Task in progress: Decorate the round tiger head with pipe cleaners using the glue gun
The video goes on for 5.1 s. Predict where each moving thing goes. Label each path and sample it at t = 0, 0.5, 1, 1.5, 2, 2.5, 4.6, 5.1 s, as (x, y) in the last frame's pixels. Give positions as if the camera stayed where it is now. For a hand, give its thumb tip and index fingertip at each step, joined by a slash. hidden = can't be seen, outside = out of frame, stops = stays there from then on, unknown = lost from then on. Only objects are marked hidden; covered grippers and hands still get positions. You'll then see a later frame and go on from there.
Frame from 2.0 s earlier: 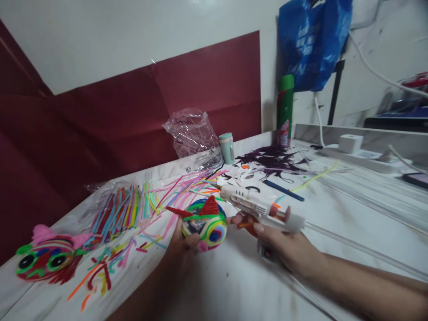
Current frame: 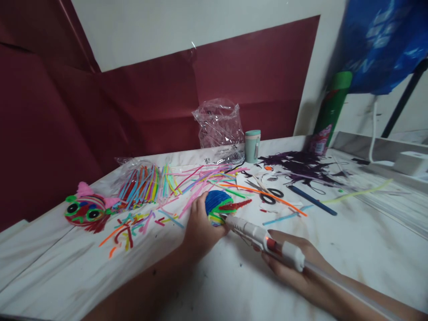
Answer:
right hand: (262, 252)/(265, 260) (261, 253)/(270, 262) (263, 253)/(269, 261) (262, 251)/(270, 260) (263, 251)/(269, 258) (261, 250)/(270, 260) (261, 248)/(265, 258) (264, 244)/(266, 251)

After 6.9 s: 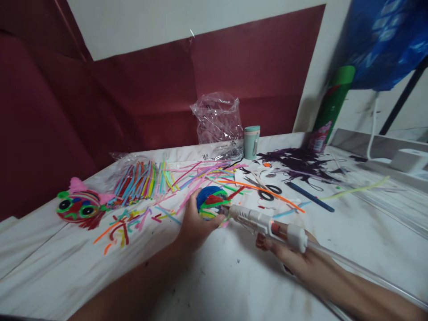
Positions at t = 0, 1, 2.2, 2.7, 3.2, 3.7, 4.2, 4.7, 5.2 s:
white hot glue gun: (267, 226) (265, 231) (262, 235) stops
left hand: (221, 215)/(201, 190) (226, 218)/(203, 190) stops
right hand: (266, 241)/(261, 245) (262, 245)/(262, 249) (259, 246)/(271, 259) (259, 246)/(271, 260) (260, 246)/(268, 258) (261, 247)/(271, 258) (264, 245)/(270, 256) (258, 248)/(272, 261) (261, 247)/(272, 260)

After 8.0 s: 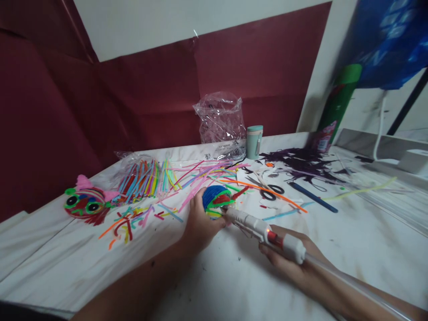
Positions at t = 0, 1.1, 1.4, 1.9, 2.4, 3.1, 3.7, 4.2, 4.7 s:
white hot glue gun: (264, 232) (268, 227) (270, 226) (270, 224) (269, 223) (270, 221) (272, 220) (269, 221) (269, 222)
right hand: (263, 244)/(275, 256) (267, 239)/(271, 250) (268, 239)/(271, 249) (270, 237)/(271, 247) (268, 238)/(268, 246) (269, 235)/(268, 244) stops

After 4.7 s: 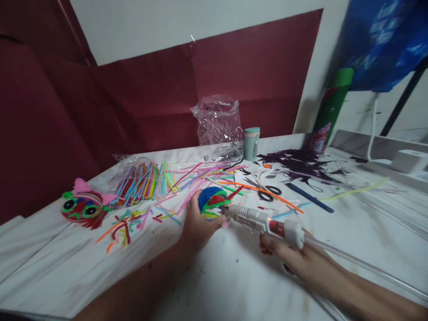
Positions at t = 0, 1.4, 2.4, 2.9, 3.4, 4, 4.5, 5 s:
round multicolored tiger head: (213, 203) (198, 193) (201, 196) (204, 202) (203, 201) (204, 202) (206, 204) (211, 207)
white hot glue gun: (266, 223) (311, 195) hidden hidden (309, 203) stops
long orange pipe cleaner: (265, 192) (265, 192) (263, 182) (271, 181) (265, 163) (262, 168) (257, 176) (257, 176)
small black and white cutout: hidden hidden hidden hidden hidden (257, 163) (233, 183) (217, 210)
left hand: (222, 217)/(202, 191) (201, 191)/(185, 181) (200, 195)/(185, 183) (210, 203)/(194, 187) (208, 201)/(191, 187) (209, 203)/(194, 188) (212, 207)/(196, 189) (219, 219)/(201, 192)
right hand: (264, 237)/(263, 245) (320, 186)/(337, 202) (239, 167)/(239, 172) (252, 162)/(256, 169) (264, 156)/(264, 158) (254, 164)/(256, 166) (232, 184)/(233, 189) (225, 211)/(224, 217)

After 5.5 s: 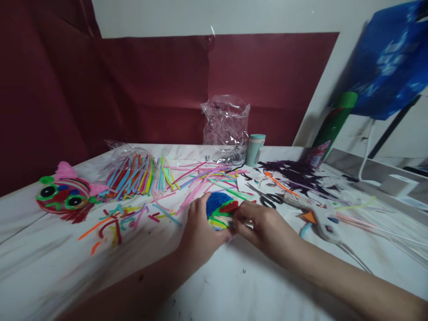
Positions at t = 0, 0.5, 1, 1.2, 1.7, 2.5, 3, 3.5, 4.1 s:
left hand: (231, 229)/(211, 194) (229, 227)/(212, 194) (221, 220)/(214, 194) (220, 217)/(213, 194) (219, 215)/(212, 194) (216, 210)/(212, 194) (218, 209)/(213, 193) stops
right hand: (237, 222)/(236, 230) (235, 224)/(235, 232) (234, 222)/(236, 229) (234, 221)/(236, 227) (238, 217)/(239, 222) stops

